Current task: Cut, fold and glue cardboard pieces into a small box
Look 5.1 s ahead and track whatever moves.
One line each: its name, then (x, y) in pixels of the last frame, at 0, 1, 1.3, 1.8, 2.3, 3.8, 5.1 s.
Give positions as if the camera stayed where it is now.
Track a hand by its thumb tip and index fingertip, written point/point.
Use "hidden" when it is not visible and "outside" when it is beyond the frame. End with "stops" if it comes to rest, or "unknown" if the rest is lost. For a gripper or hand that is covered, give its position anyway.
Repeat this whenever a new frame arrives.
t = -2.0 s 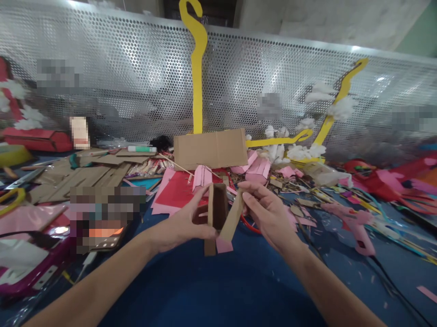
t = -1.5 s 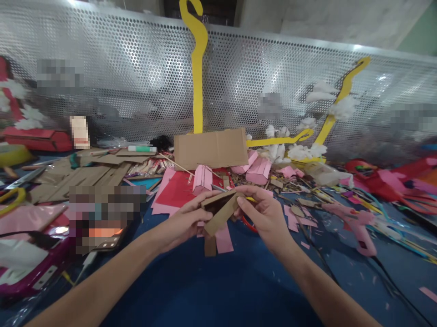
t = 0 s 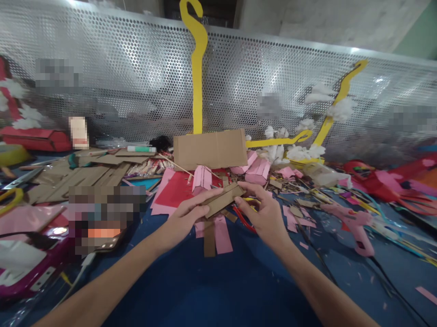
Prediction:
small faceted cardboard box: (221, 201) (222, 204) (218, 215) (215, 203) (207, 197) (211, 199) (212, 200)
narrow cardboard strip: (223, 203) (224, 207) (220, 218) (216, 204) (210, 195) (217, 199) (216, 200)
left hand: (212, 205)/(223, 190) (216, 213)/(223, 191) (220, 216)/(226, 204) (215, 205)/(221, 201) (213, 198)/(212, 192) (215, 201)/(217, 189) (217, 205)/(217, 191)
right hand: (237, 197)/(237, 185) (242, 193)/(236, 187) (235, 196)/(229, 191) (225, 210)/(229, 184) (212, 223)/(214, 200) (222, 210)/(222, 198) (220, 216)/(220, 200)

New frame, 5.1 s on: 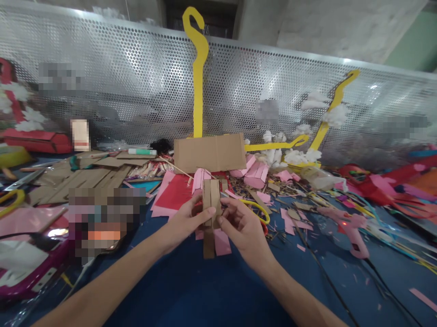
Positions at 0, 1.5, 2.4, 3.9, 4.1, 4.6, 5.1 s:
narrow cardboard strip: (216, 203) (220, 207) (219, 209) (214, 197) stops
left hand: (217, 207)/(217, 194) (215, 205)/(215, 194) (220, 213)/(216, 194) (203, 194)/(219, 197) stops
right hand: (219, 218)/(219, 202) (225, 210)/(226, 219) (223, 212)/(225, 222) (232, 204)/(231, 215) stops

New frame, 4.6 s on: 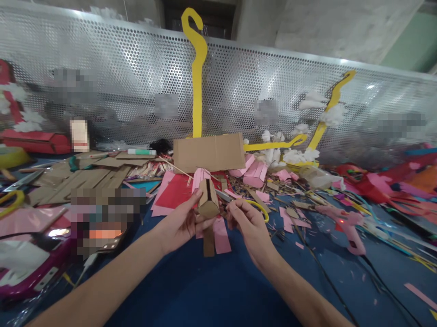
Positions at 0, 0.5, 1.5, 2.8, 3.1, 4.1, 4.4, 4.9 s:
small faceted cardboard box: (208, 198) (207, 201) (206, 200) (219, 209) (217, 202) (207, 203) (211, 214) (213, 216)
left hand: (202, 194)/(212, 196) (201, 192)/(212, 195) (208, 196)/(210, 201) (217, 220)/(214, 194) (219, 217)/(215, 193) (203, 192)/(211, 202) (207, 199)/(213, 212) (209, 200)/(216, 216)
right hand: (230, 204)/(228, 213) (231, 204)/(228, 213) (220, 220)/(212, 203) (230, 223)/(230, 222) (231, 219)/(229, 218) (236, 206)/(233, 206) (230, 211)/(223, 204) (223, 216)/(214, 207)

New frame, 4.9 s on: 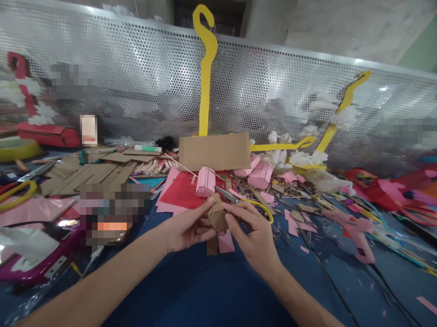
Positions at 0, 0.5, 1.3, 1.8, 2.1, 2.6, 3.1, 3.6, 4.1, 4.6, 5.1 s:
left hand: (214, 199)/(220, 215) (215, 198)/(220, 214) (220, 204)/(221, 214) (217, 199)/(225, 214) (217, 201)/(226, 217) (217, 203)/(225, 217) (216, 203)/(227, 216) (218, 203)/(227, 217) (216, 201)/(226, 212) (214, 197)/(226, 210) (213, 197)/(225, 205)
right hand: (229, 215)/(220, 206) (229, 215)/(219, 206) (232, 212)/(225, 204) (230, 215)/(223, 201) (232, 212)/(222, 202) (233, 213)/(220, 203) (233, 212)/(221, 206) (232, 213)/(223, 208) (234, 214)/(224, 207) (237, 215)/(227, 199) (231, 219)/(225, 201)

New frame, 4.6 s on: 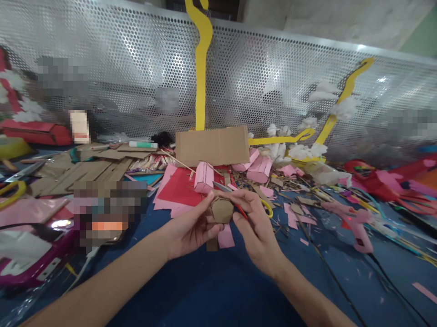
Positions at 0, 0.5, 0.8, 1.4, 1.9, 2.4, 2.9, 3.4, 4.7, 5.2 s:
small faceted cardboard box: (221, 210) (221, 209) (221, 209) (221, 209) (216, 203) (218, 207) (221, 212) (222, 213) (228, 198) (228, 194)
narrow cardboard strip: hidden hidden hidden hidden (215, 199) (221, 206) (222, 213) (223, 214) (230, 198) (226, 197)
left hand: (212, 193)/(226, 205) (211, 193)/(224, 201) (212, 193)/(225, 202) (216, 196)/(226, 207) (225, 203)/(227, 197) (231, 226)/(227, 197) (226, 234)/(228, 203) (226, 234)/(230, 203) (225, 206)/(226, 190) (217, 200)/(218, 186)
right hand: (236, 210)/(225, 195) (231, 215)/(224, 196) (229, 216)/(223, 197) (231, 217)/(222, 205) (240, 217)/(234, 206) (237, 205)/(233, 198) (236, 207)/(232, 200) (238, 206)/(233, 201) (247, 188)/(239, 190) (250, 189)/(242, 187)

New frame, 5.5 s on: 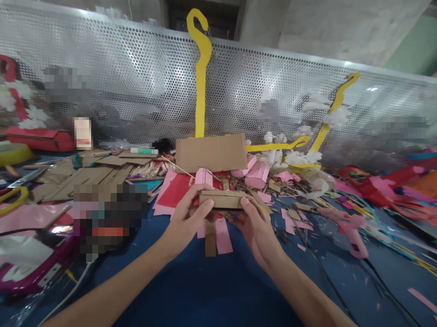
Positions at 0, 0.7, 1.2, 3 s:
small faceted cardboard box: (223, 199) (235, 192) (235, 192) (206, 200)
narrow cardboard strip: (221, 202) (235, 191) (237, 189) (223, 225)
left hand: (214, 200)/(214, 192) (157, 210)/(143, 187) (224, 216)/(215, 189) (210, 190)/(211, 195)
right hand: (243, 198)/(240, 198) (254, 195)/(251, 195) (255, 193)/(249, 194) (344, 230)/(355, 239)

